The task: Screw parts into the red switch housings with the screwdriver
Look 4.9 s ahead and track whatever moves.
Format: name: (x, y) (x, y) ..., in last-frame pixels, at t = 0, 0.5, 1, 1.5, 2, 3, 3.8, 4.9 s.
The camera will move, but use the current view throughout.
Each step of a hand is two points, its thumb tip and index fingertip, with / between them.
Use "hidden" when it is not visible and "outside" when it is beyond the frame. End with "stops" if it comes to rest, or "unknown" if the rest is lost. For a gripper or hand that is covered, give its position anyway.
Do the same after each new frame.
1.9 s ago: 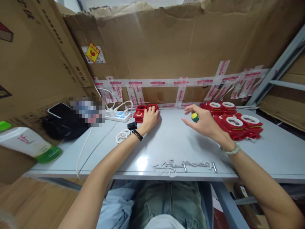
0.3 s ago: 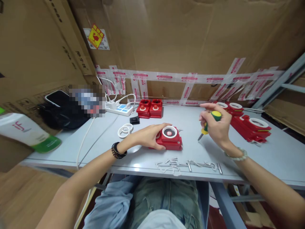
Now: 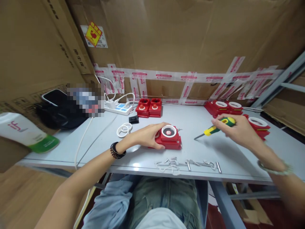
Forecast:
green and yellow screwdriver: (215, 128) (204, 146) (205, 146) (205, 147) (207, 147) (178, 123) (177, 124) (176, 133)
red switch housing with white ring: (168, 137) (167, 137) (168, 137) (168, 137) (168, 137) (158, 125) (160, 126) (144, 120)
left hand: (163, 148)/(173, 128) (165, 148)/(172, 129) (164, 149)/(172, 129) (165, 149)/(172, 129) (165, 149)/(172, 129) (157, 136)/(162, 116) (158, 137)/(163, 118) (147, 126)/(147, 112)
right hand: (211, 122)/(214, 126) (211, 150)/(206, 146) (211, 149)/(207, 144) (210, 151)/(205, 146) (213, 151)/(207, 145) (171, 129)/(182, 134) (176, 132)/(179, 135) (180, 135)/(176, 134)

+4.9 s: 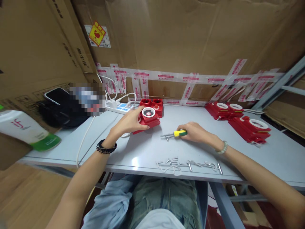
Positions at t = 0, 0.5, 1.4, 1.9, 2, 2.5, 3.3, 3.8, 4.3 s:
green and yellow screwdriver: (177, 134) (203, 145) (208, 162) (204, 129) (210, 119) (191, 111) (185, 111) stops
red switch housing with white ring: (147, 120) (149, 121) (153, 126) (168, 137) (169, 136) stops
silver metal pin: (167, 138) (188, 146) (190, 166) stops
left hand: (149, 127)/(149, 112) (151, 129)/(151, 113) (154, 134)/(156, 119) (170, 149)/(173, 128) (173, 146)/(174, 126) (173, 147)/(175, 127) stops
right hand: (181, 136)/(178, 135) (208, 150)/(204, 149) (217, 165)/(207, 164) (211, 138)/(212, 129) (214, 127)/(218, 118) (187, 100)/(196, 110) (181, 99)/(184, 98) (179, 99)/(184, 103) (179, 104)/(182, 99)

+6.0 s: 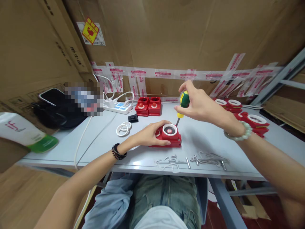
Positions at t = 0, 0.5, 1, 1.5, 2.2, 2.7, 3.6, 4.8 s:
right hand: (180, 108)/(181, 94) (177, 109)/(181, 94) (180, 110)/(182, 95) (179, 112)/(183, 96) (180, 110)/(186, 94) (177, 108)/(182, 98) (181, 108)/(190, 91) (176, 108)/(184, 85)

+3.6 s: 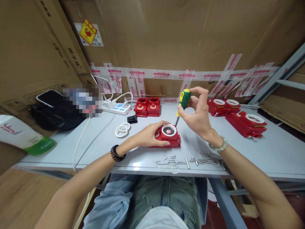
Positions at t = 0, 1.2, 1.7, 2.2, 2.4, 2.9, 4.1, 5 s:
green and yellow screwdriver: (182, 106) (180, 106) (181, 106) (196, 101) (196, 107) (198, 112) (189, 119) (188, 119)
left hand: (170, 146)/(172, 126) (170, 145)/(172, 126) (170, 145)/(172, 125) (170, 145)/(171, 123) (174, 145)/(173, 127) (176, 159)/(172, 155) (170, 143)/(172, 125) (169, 143)/(172, 125)
right hand: (179, 109)/(188, 91) (174, 109)/(183, 85) (175, 108)/(179, 106) (186, 102)/(191, 97) (187, 107)/(191, 101) (187, 109)/(199, 95) (182, 117)/(190, 108) (182, 105)/(190, 113)

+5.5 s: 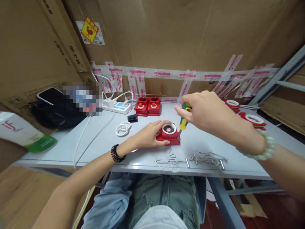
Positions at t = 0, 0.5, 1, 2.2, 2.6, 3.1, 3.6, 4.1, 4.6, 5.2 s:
green and yellow screwdriver: (184, 119) (189, 118) (184, 120) (186, 118) (185, 118) (186, 118) (187, 119) (188, 119) (188, 117) (191, 118)
right hand: (175, 107)/(188, 114) (179, 111)/(189, 103) (179, 123)/(171, 109) (183, 115)/(177, 109) (182, 118)/(174, 108) (180, 117)/(180, 105) (183, 115)/(178, 97) (181, 119)/(178, 103) (182, 114)/(181, 102) (186, 118)/(182, 97)

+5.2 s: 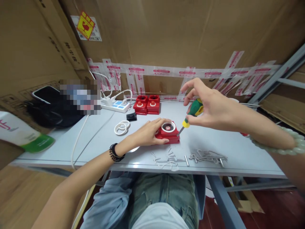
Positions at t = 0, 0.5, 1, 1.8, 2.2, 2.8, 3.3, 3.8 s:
green and yellow screwdriver: (190, 116) (194, 111) (184, 129) (193, 115) (180, 107) (172, 109) stops
red switch housing with white ring: (166, 133) (166, 133) (165, 132) (165, 132) (175, 132) stops
left hand: (169, 141)/(172, 123) (169, 141)/(173, 123) (170, 153)/(172, 138) (154, 144)/(156, 123) (169, 147)/(166, 130) (170, 144)/(163, 133) (170, 141)/(167, 128) (169, 142)/(167, 129)
right hand: (185, 117)/(181, 95) (187, 109)/(186, 92) (178, 124)/(177, 110) (188, 107)/(190, 93) (178, 99)/(178, 88) (171, 101)/(169, 90) stops

